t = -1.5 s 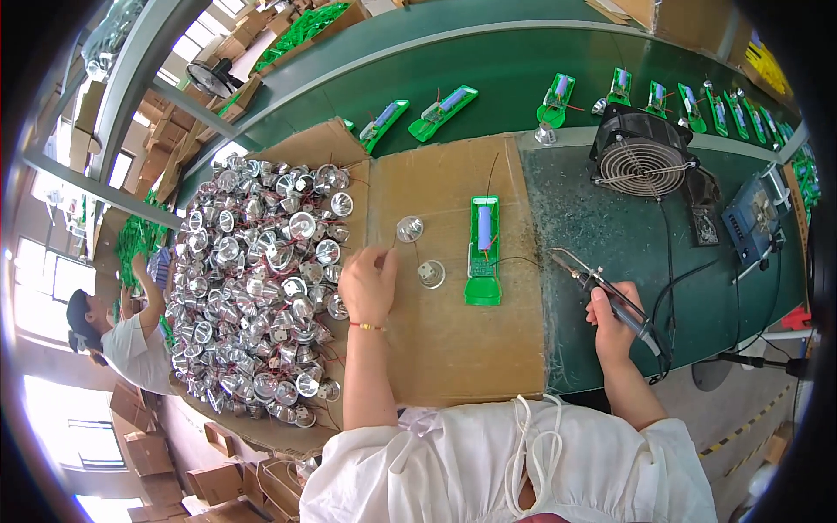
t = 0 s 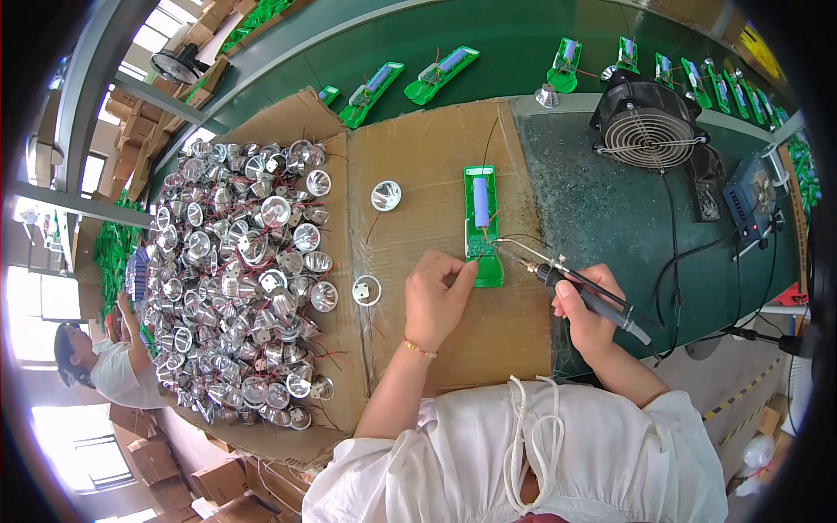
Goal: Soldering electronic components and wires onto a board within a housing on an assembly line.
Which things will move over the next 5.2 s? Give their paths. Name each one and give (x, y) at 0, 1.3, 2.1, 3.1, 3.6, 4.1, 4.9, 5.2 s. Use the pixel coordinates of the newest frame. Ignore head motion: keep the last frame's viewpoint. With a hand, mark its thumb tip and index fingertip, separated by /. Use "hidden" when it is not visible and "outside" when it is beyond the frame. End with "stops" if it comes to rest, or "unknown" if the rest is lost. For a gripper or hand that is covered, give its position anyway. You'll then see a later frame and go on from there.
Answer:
soldering iron with solder feeder: (586, 290) (582, 289) (613, 283) (624, 292) (615, 306) (596, 312) (590, 304) (593, 299)
green housing with battery and board: (441, 75) (441, 75) (497, 48) (482, 237) stops
silver LED reflector with wires: hidden (463, 298) (515, 86) stops
silver LED reflector with wires: (386, 196) (386, 196) (386, 196) (386, 196) (455, 326) hidden hidden hidden
left hand: (471, 264)/(464, 269) (473, 257)/(462, 271) (497, 66)/(472, 45) (424, 237)/(421, 219) (447, 274)/(439, 263) (467, 274)/(464, 279) (482, 275)/(475, 279) (481, 273)/(475, 278)
right hand: (559, 283)/(570, 282) (555, 274)/(563, 275) (593, 270)/(601, 273) (602, 272)/(606, 277) (591, 293)/(597, 295) (568, 303)/(578, 298) (557, 293)/(570, 295) (567, 289)/(576, 289)

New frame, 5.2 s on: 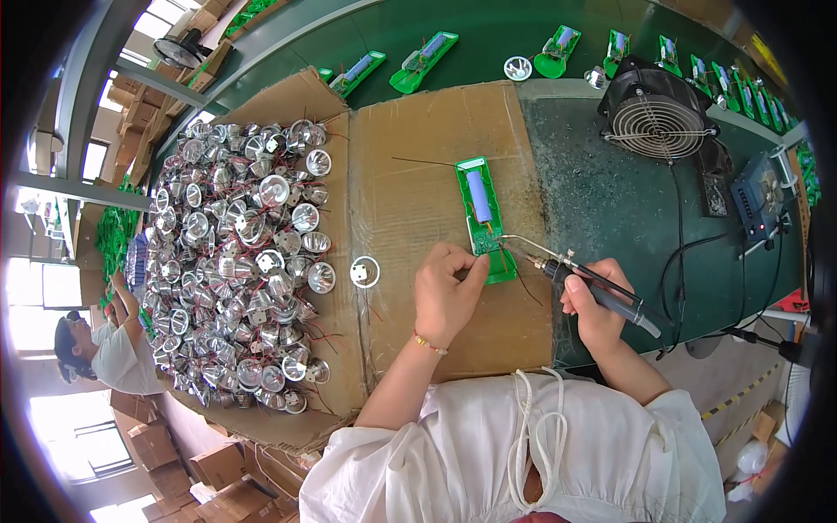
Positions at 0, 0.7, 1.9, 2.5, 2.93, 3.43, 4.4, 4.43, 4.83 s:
soldering iron with solder feeder: (596, 289) (593, 284) (616, 285) (618, 280) (627, 276) (626, 282) (584, 306) stops
green housing with battery and board: (424, 61) (424, 61) (424, 61) (464, 43) (469, 174) (476, 238) stops
silver LED reflector with wires: (365, 272) (365, 272) (365, 272) (365, 272) (365, 272) (365, 272) (444, 296) stops
left hand: (482, 257)/(476, 263) (483, 260)/(477, 263) (478, 262)/(472, 267) (460, 53)/(439, 40) (483, 216)/(452, 187) (364, 292)/(367, 271) (464, 281)/(459, 281) stops
right hand: (570, 277)/(579, 277) (556, 269)/(567, 271) (592, 267)/(599, 270) (591, 264)/(600, 266) (601, 259)/(607, 261) (605, 263)/(609, 268) (547, 297)/(562, 296) stops

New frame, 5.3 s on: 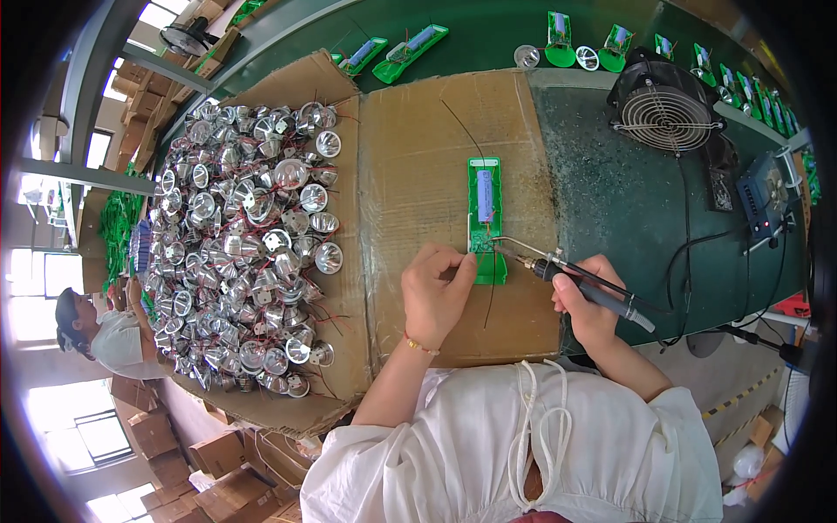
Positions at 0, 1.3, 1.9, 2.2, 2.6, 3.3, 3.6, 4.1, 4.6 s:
soldering iron with solder feeder: (591, 288) (626, 267) (621, 268) (626, 264) (628, 281) (593, 278) (582, 272) (585, 270) (574, 262)
green housing with battery and board: (487, 220) (521, 111) (530, 25) stops
green housing with battery and board: (409, 54) (409, 54) (437, 81) (471, 201) stops
silver LED reflector with wires: (447, 275) (507, 182) (499, 52) stops
left hand: (470, 254)/(465, 259) (484, 151)/(477, 160) (446, 114)/(406, 78) (360, 182)/(288, 171) (296, 197)/(290, 196) (453, 237)/(448, 240) (466, 240)/(459, 245) stops
right hand: (560, 275)/(571, 274) (596, 248)/(604, 253) (594, 246)/(601, 251) (603, 243)/(609, 250) (606, 258)/(612, 266) (560, 265)/(574, 264) (545, 259)/(560, 261) (547, 256)/(562, 257) (539, 247)/(551, 251)

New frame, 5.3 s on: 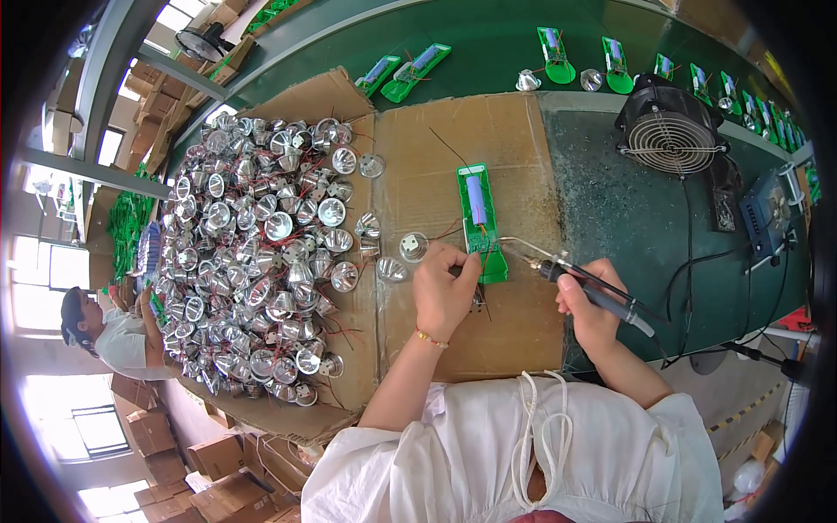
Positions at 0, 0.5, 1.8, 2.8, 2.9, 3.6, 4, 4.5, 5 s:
soldering iron with solder feeder: (595, 290) (582, 283) (628, 289) (588, 274) (588, 273) (617, 286) (635, 292) (628, 289) (635, 281)
green housing with battery and board: (481, 222) (481, 222) (494, 209) (495, 210) (495, 210) (495, 210) (501, 205) (572, 59) (572, 59)
green housing with battery and board: (416, 72) (416, 72) (416, 72) (416, 72) (416, 72) (416, 72) (416, 72) (464, 59) (504, 224)
silver LED reflector with wires: (476, 301) (477, 301) (478, 280) (480, 286) (480, 285) (482, 283) (497, 280) (558, 88) (558, 88)
left hand: (474, 255)/(467, 261) (473, 255)/(466, 262) (481, 240)/(472, 241) (485, 244)/(477, 247) (485, 244)/(477, 247) (485, 246)/(475, 251) (474, 254)/(466, 252) (452, 87)/(440, 88) (437, 226)/(422, 228)
right hand: (561, 275)/(572, 277) (550, 268)/(561, 272) (603, 271)/(609, 274) (554, 260)/(567, 262) (554, 260)/(567, 262) (592, 267)/(601, 269) (614, 274)/(621, 277) (604, 269)/(612, 273) (615, 261)/(620, 267)

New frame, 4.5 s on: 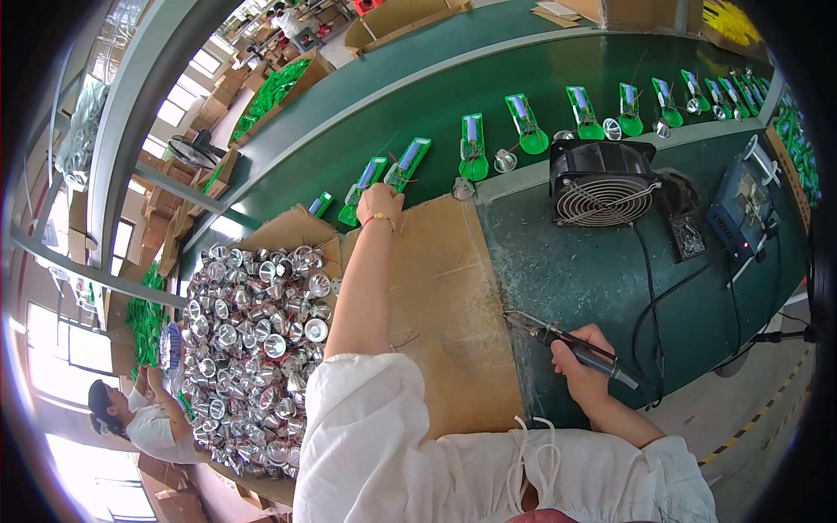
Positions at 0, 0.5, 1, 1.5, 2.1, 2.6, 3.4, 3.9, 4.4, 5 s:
soldering iron with solder feeder: (585, 353) (590, 345) (583, 372) (552, 375) (558, 372) (564, 371) (551, 371) (545, 365) (545, 368) (546, 376)
green housing with battery and board: (405, 166) (453, 322) stops
silver LED reflector with wires: (382, 349) (382, 349) (413, 366) (434, 372) (438, 366) (438, 371) (448, 381) (454, 387) stops
left hand: (404, 193)/(394, 195) (398, 332)/(386, 336) (429, 351)/(425, 350) (450, 355)/(445, 356) stops
right hand: (556, 341)/(567, 342) (565, 332)/(574, 335) (555, 361)/(565, 361) (521, 368)/(534, 365) (527, 363)/(541, 361) (531, 363)/(544, 361) (519, 363)/(531, 362) (511, 359)/(524, 360) (516, 358)/(527, 358) (516, 368)/(529, 369)

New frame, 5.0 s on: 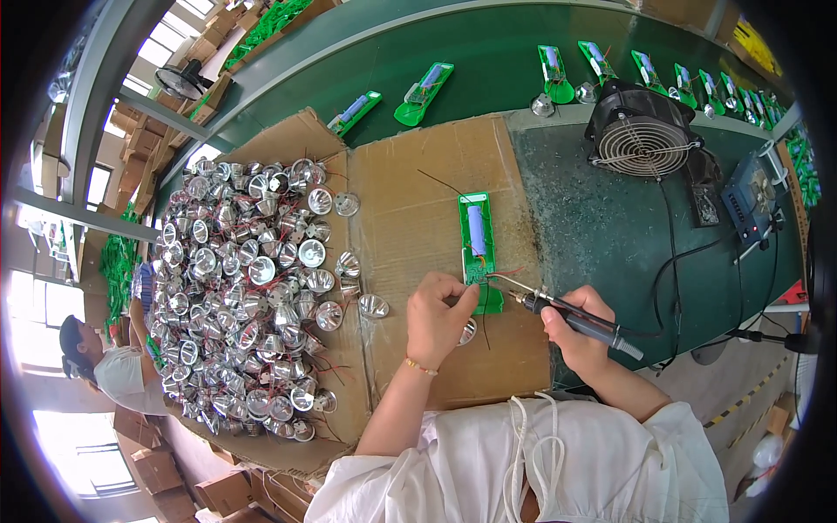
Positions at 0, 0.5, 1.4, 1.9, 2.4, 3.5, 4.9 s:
soldering iron with solder feeder: (578, 319) (610, 313) (617, 298) (627, 288) (626, 316) (622, 345) (577, 364)
green housing with battery and board: (424, 94) (424, 94) (440, 84) (464, 292) stops
silver LED reflector with wires: (467, 331) (467, 331) (523, 103) stops
silver LED reflector with wires: (349, 285) (349, 285) (349, 285) (349, 285) hidden (438, 318) (446, 355)
left hand: (473, 287)/(465, 290) (472, 287)/(464, 292) (430, 121)/(417, 103) (430, 298)/(396, 289) (352, 277)/(344, 296) (462, 311)/(452, 309) (467, 340)/(460, 342)
right hand: (547, 309)/(560, 311) (582, 296)/(592, 298) (588, 281)/(598, 281) (603, 268)/(610, 273) (602, 294)/(607, 298) (595, 330)/(604, 329) (545, 358)/(558, 352)

